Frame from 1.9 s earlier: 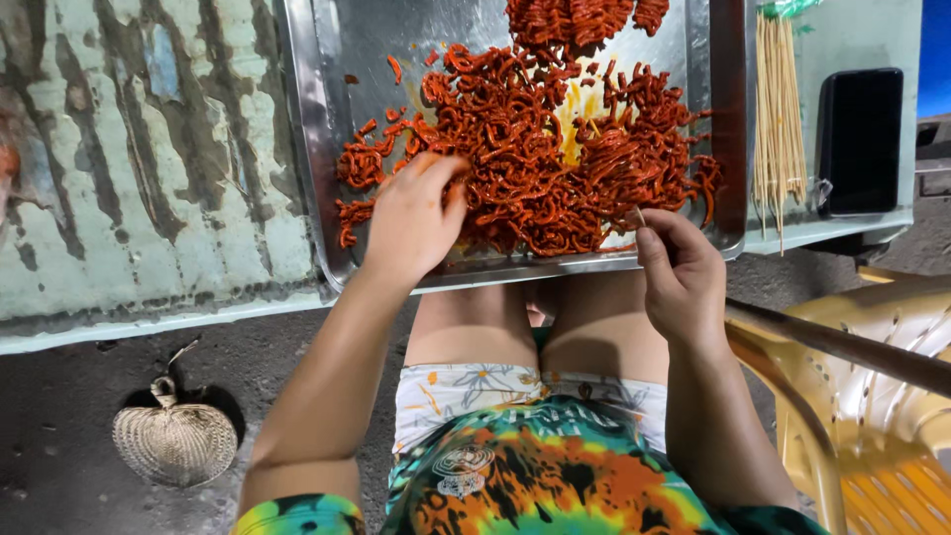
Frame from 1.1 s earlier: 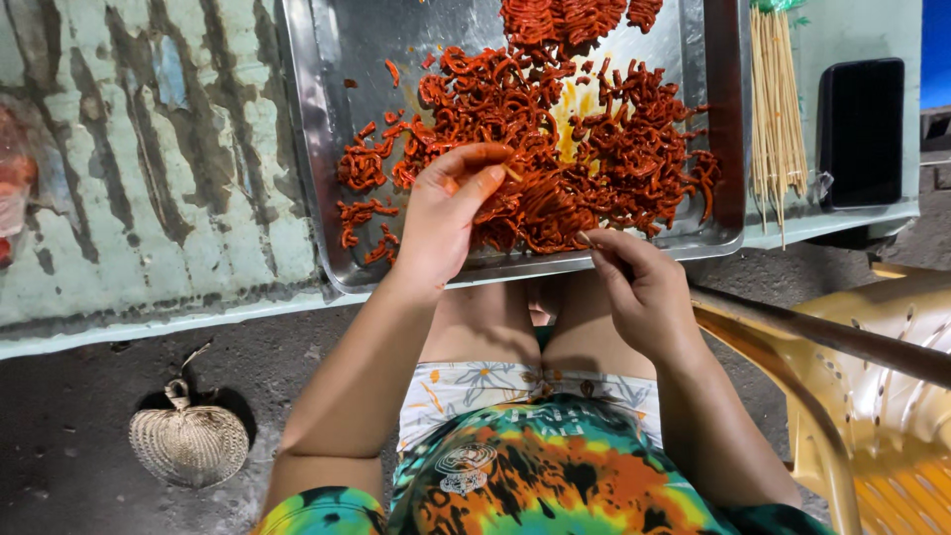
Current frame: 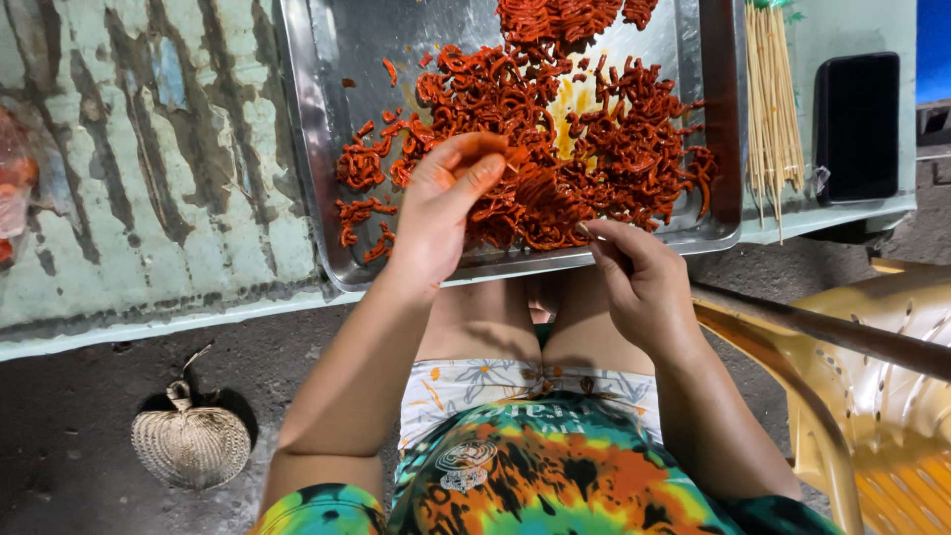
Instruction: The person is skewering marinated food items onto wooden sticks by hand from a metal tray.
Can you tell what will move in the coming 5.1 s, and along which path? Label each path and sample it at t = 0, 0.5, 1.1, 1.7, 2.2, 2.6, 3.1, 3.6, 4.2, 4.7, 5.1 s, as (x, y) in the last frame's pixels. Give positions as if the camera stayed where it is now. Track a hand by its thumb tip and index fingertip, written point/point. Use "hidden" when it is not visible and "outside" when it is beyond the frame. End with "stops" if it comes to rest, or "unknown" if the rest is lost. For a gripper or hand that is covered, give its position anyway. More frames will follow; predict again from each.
wooden skewer threaded with red marinated intestines: (544, 193) (548, 191) (603, 173) (567, 190) (558, 194) (559, 193) (554, 190) stops
left hand: (498, 174)/(500, 152) (509, 165)/(519, 149) (484, 142)/(486, 129) (483, 146)/(483, 117) (494, 156)/(484, 118) (492, 151)/(492, 124) (493, 153)/(500, 138) (489, 149)/(486, 128) (495, 157)/(494, 136) (496, 156)/(498, 141) (502, 158)/(509, 146)
right hand: (595, 249)/(590, 228) (601, 240)/(596, 221) (644, 233)/(644, 215) (623, 249)/(618, 227) (618, 250)/(613, 226) stops

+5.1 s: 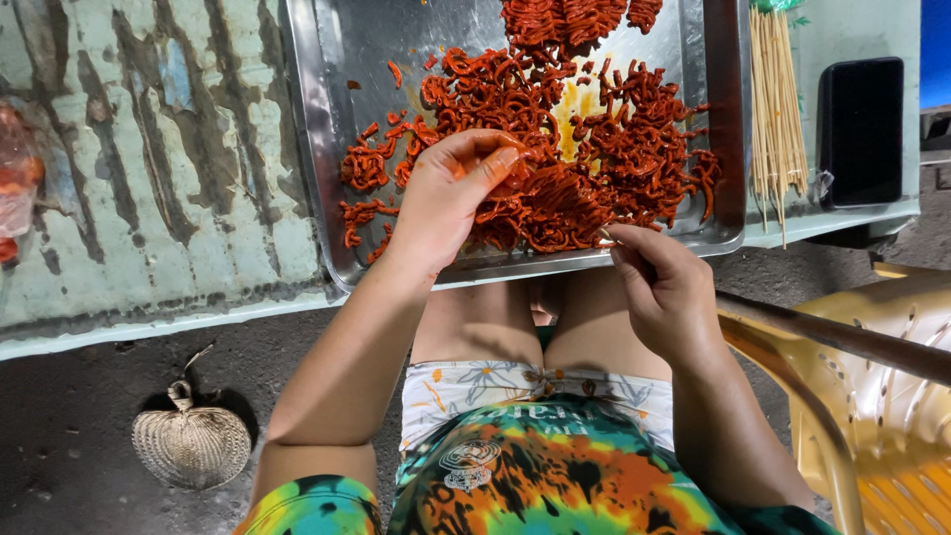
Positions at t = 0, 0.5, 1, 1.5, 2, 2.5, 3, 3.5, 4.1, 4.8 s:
wooden skewer threaded with red marinated intestines: (557, 193) (560, 197) (510, 205) (566, 190) (586, 194) (544, 197) (521, 195) (526, 195) (530, 183) (528, 180)
left hand: (509, 159)/(517, 147) (540, 180)/(539, 158) (525, 211)/(517, 190) (437, 184)/(435, 169) (449, 148)/(435, 138) (425, 160)/(428, 148) (461, 171)/(464, 153) (484, 179)/(487, 167) (535, 201)/(528, 172) (540, 198)/(536, 184)
right hand: (618, 254)/(615, 229) (602, 247)/(597, 231) (546, 254)/(535, 240) (593, 246)/(586, 228) (613, 257)/(609, 240) (595, 256)/(590, 237) (594, 258)/(582, 230) (595, 261)/(583, 234) (576, 245)/(572, 228) (561, 241)/(545, 233)

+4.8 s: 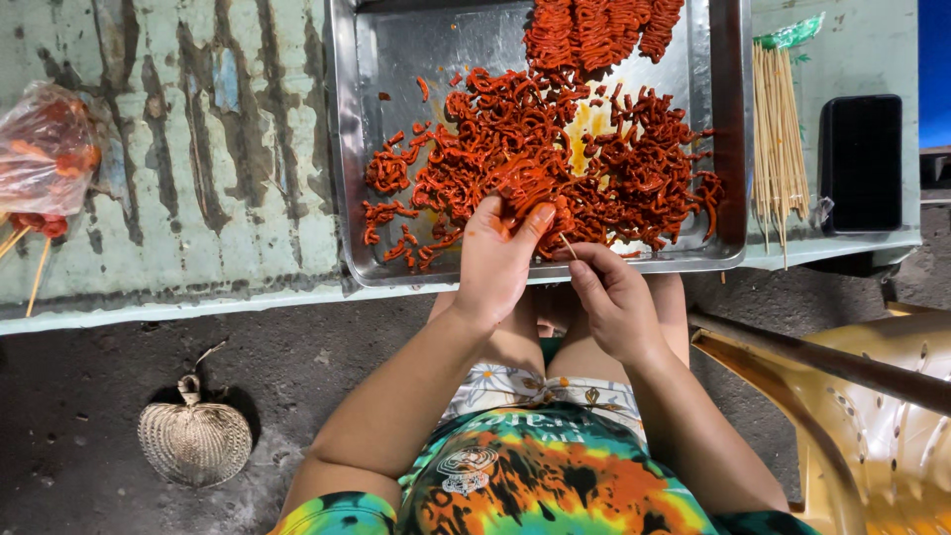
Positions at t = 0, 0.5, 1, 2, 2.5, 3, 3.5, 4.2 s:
wooden skewer threaded with red marinated intestines: (533, 193) (535, 191) (533, 192) (533, 190) (534, 198) (536, 200) (613, 178) (582, 188)
left hand: (544, 210)/(541, 198) (551, 215)/(545, 196) (531, 200)/(525, 177) (539, 199)/(531, 172) (505, 164)/(504, 151) (509, 175)/(513, 163) (493, 92)/(491, 80) (493, 127)/(493, 119)
right hand: (563, 253)/(548, 244) (563, 254)/(547, 247) (565, 251)/(552, 241) (564, 249)/(551, 240) (564, 251)/(552, 242) (566, 250)/(554, 240) (630, 253)/(618, 240) (623, 261)/(615, 236)

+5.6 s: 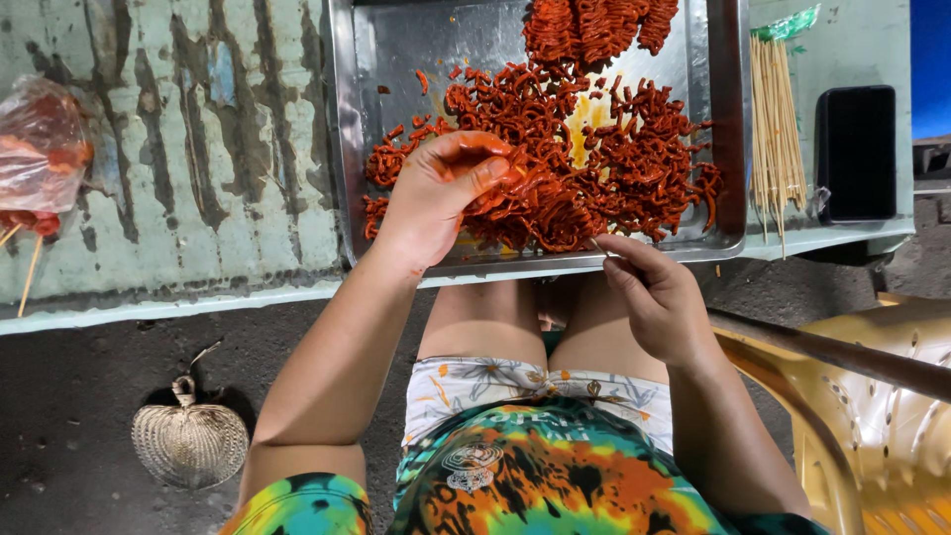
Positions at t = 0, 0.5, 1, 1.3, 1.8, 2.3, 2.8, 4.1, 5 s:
wooden skewer threaded with red marinated intestines: (544, 201) (547, 206) (538, 200) (527, 205) (531, 196) (534, 196) (535, 193) (544, 185) (516, 84)
left hand: (495, 169)/(498, 150) (514, 181)/(518, 166) (464, 161)/(473, 150) (466, 151)/(461, 131) (488, 163)/(478, 141) (484, 164)/(488, 150) (491, 168)/(492, 149) (518, 182)/(518, 157) (519, 116)/(519, 86)
right hand: (609, 269)/(600, 244) (607, 270)/(598, 247) (609, 273)/(598, 247) (599, 275)/(590, 251) (599, 272)/(591, 247) (602, 269)/(595, 245) (603, 270)/(597, 244) (589, 259)/(581, 247) (605, 255)/(597, 226)

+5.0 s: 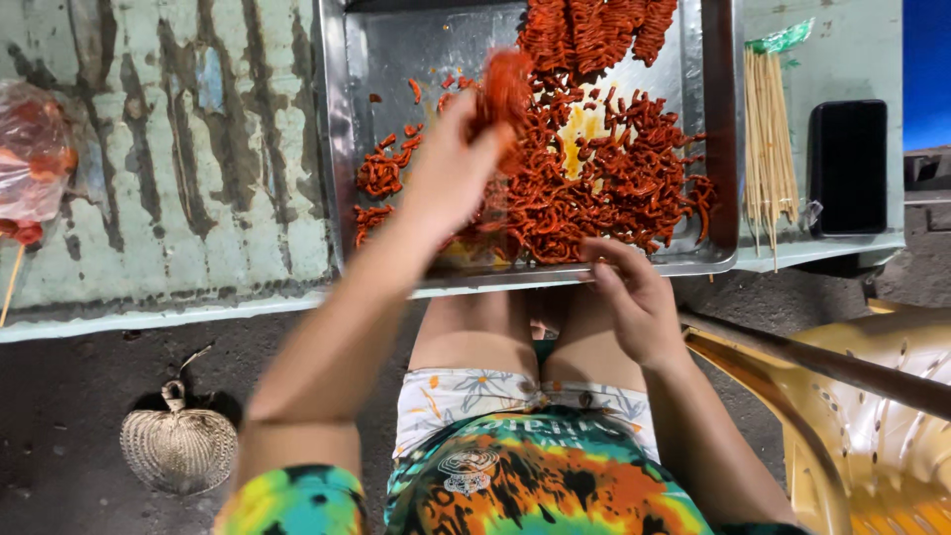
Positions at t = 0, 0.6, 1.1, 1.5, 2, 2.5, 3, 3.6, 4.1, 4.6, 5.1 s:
wooden skewer threaded with red marinated intestines: (505, 101) (509, 42) stops
bare wooden skewer: hidden hidden hidden hidden hidden (803, 247) (778, 247) (625, 248) (560, 290) (558, 237) (660, 216)
left hand: (509, 132)/(509, 103) (499, 13)/(507, 9) (473, 239)/(465, 202) (469, 250)/(451, 215) (472, 255)/(451, 219) (480, 258)/(462, 223) (479, 257)/(465, 225) (563, 261)/(568, 246) (552, 257)/(557, 250) (559, 225)/(565, 210) (474, 209)/(427, 160)
right hand: (594, 267)/(586, 239) (650, 344)/(641, 325) (687, 341)/(681, 312) (768, 231)/(784, 218) (763, 233)/(787, 207) (789, 243)/(827, 194) (784, 268)/(808, 220) (660, 336)/(677, 280) (673, 286)/(657, 298) (572, 263)/(553, 265) (658, 260)/(636, 255)

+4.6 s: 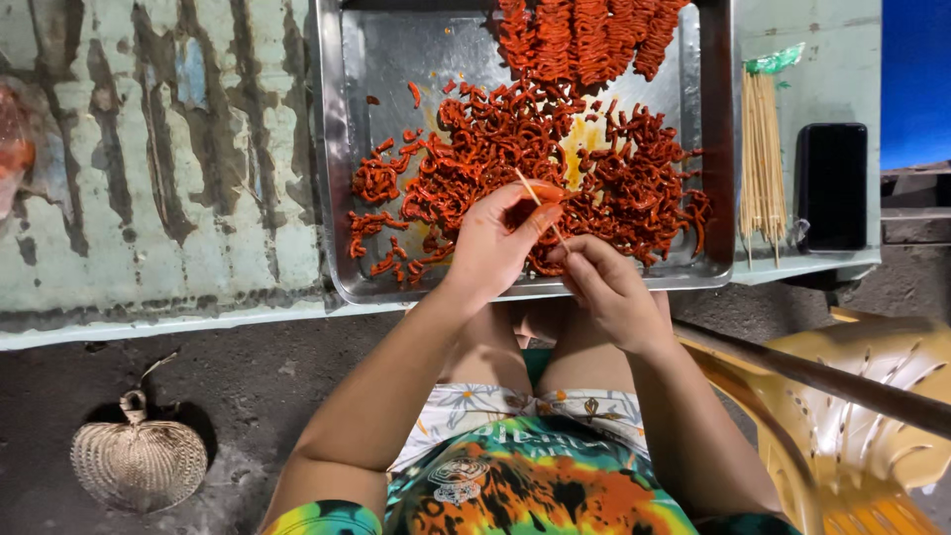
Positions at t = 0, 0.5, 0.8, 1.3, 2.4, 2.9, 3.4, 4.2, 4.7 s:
bare wooden skewer: (553, 226) (654, 207) (669, 208) (674, 206) (609, 209) (606, 214) (615, 213) (593, 213) (563, 219)
pile of loose red marinated intestines: (513, 160) (513, 160) (560, 178) (571, 175) (550, 178) stops
left hand: (555, 214)/(561, 198) (467, 198)/(420, 145) (536, 174)/(514, 123) (506, 208)/(524, 178) (470, 180)/(467, 170) (507, 190)/(505, 178) (485, 167)/(486, 154) (501, 181)/(499, 152) (483, 184)/(488, 168)
right hand: (566, 252)/(547, 254) (650, 251)/(629, 246) (652, 264)/(638, 249) (658, 260)/(637, 233) (627, 270)/(619, 242) (623, 272)/(611, 244) (626, 268)/(615, 241) (617, 266)/(604, 234) (611, 273)/(594, 239)

